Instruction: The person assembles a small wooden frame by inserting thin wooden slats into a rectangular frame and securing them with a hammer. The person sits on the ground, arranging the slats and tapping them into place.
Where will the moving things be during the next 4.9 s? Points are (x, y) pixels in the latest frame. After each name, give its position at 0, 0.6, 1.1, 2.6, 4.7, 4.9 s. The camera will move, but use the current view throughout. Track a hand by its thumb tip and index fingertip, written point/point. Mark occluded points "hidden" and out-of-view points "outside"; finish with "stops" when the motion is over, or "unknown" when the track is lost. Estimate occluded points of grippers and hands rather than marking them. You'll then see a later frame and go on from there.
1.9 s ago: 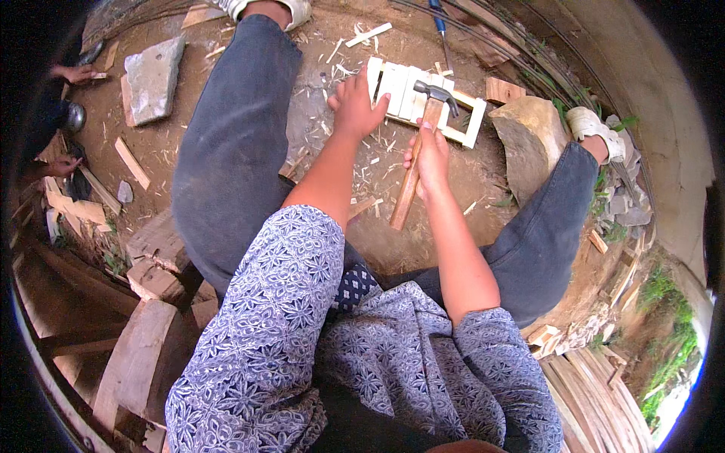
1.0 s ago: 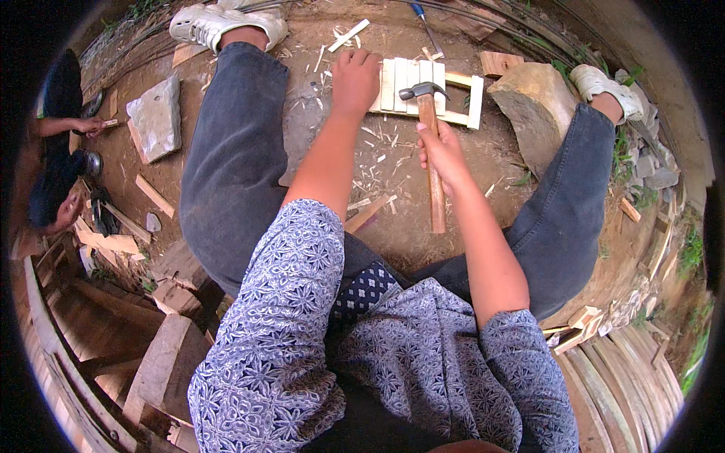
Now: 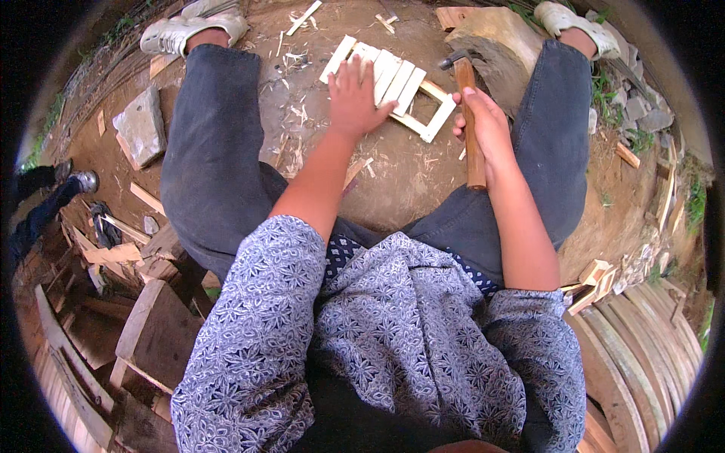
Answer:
claw hammer with wooden handle: (470, 113) (484, 127) (485, 127) (481, 127) (396, 122) (398, 124)
rectangular wooden frame: (389, 88) (384, 88) (384, 88) (353, 70) (317, 70) (319, 70)
bunch of thin wooden slats: (385, 77) (388, 78) (405, 80) hidden (276, 95) (276, 95)
left hand: (394, 99)/(360, 60) (404, 106)/(363, 66) (419, 107)/(382, 62) (361, 128)/(346, 97) (306, 16)/(310, 19) (302, 20)/(305, 23)
right hand: (465, 90)/(456, 89) (484, 100)/(468, 99) (484, 102)/(469, 95) (479, 100)/(469, 90) (386, 127)/(387, 97) (387, 127)/(389, 96)

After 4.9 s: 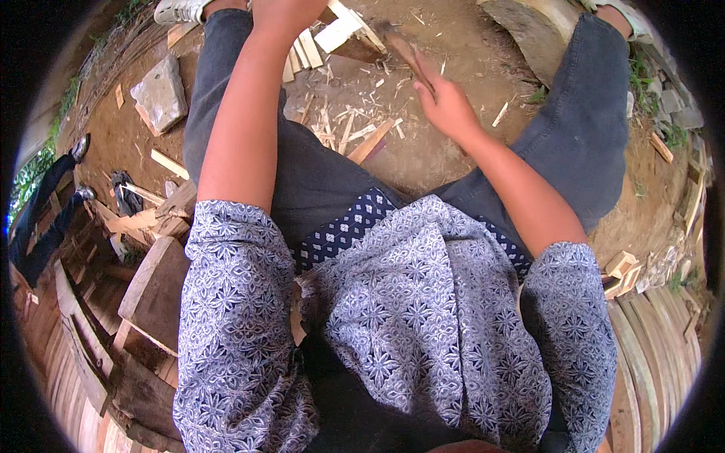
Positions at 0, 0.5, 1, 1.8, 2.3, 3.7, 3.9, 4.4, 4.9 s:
claw hammer with wooden handle: (428, 84) (431, 81) (429, 84) (426, 78) (432, 80) (459, 63) (451, 71) (436, 51) (422, 10)
rectangular wooden frame: (342, 25) (340, 28) (344, 24) (339, 29) (336, 30) (358, 34) (355, 38) (364, 41) (365, 39)
left hand: outside outside outside outside outside (377, 33)/outside (389, 28)/outside (396, 28)/outside (388, 30)/outside
right hand: (417, 86)/(419, 56) (419, 82)/(424, 57) (416, 85)/(418, 56) (416, 79)/(422, 49) (420, 83)/(426, 60) (449, 56)/(459, 40) (443, 65)/(453, 47) (425, 44)/(436, 28) (414, 16)/outside

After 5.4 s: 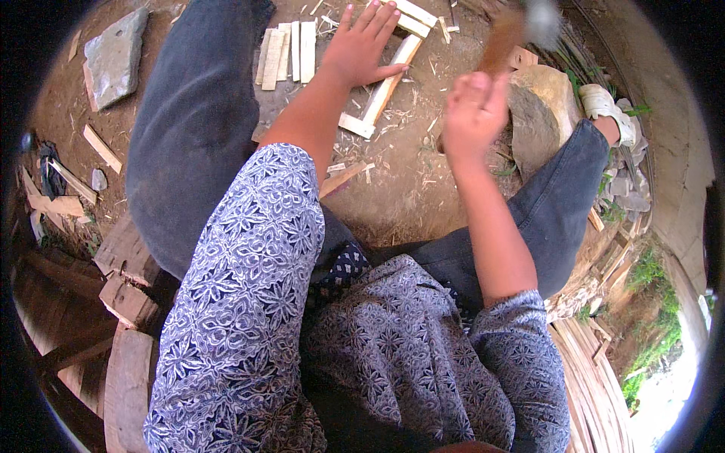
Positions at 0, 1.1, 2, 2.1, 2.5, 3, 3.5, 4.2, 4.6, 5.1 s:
claw hammer with wooden handle: (485, 74) (444, 92) (445, 92) (447, 91) (455, 90) (530, 176) (519, 175) (507, 175) (508, 174) (499, 170)
rectangular wooden frame: (376, 68) hidden (379, 63) (379, 67) (379, 64) (372, 68) (404, 86) (400, 92) (409, 75) (418, 66)
right hand: (478, 73)/(477, 53) (450, 84)/(453, 73) (451, 84)/(449, 82) (444, 82)/(440, 82) (447, 86)/(446, 81) (536, 174)/(516, 151) (527, 170)/(508, 148) (520, 165)/(499, 145) (519, 168)/(499, 147) (509, 163)/(491, 146)

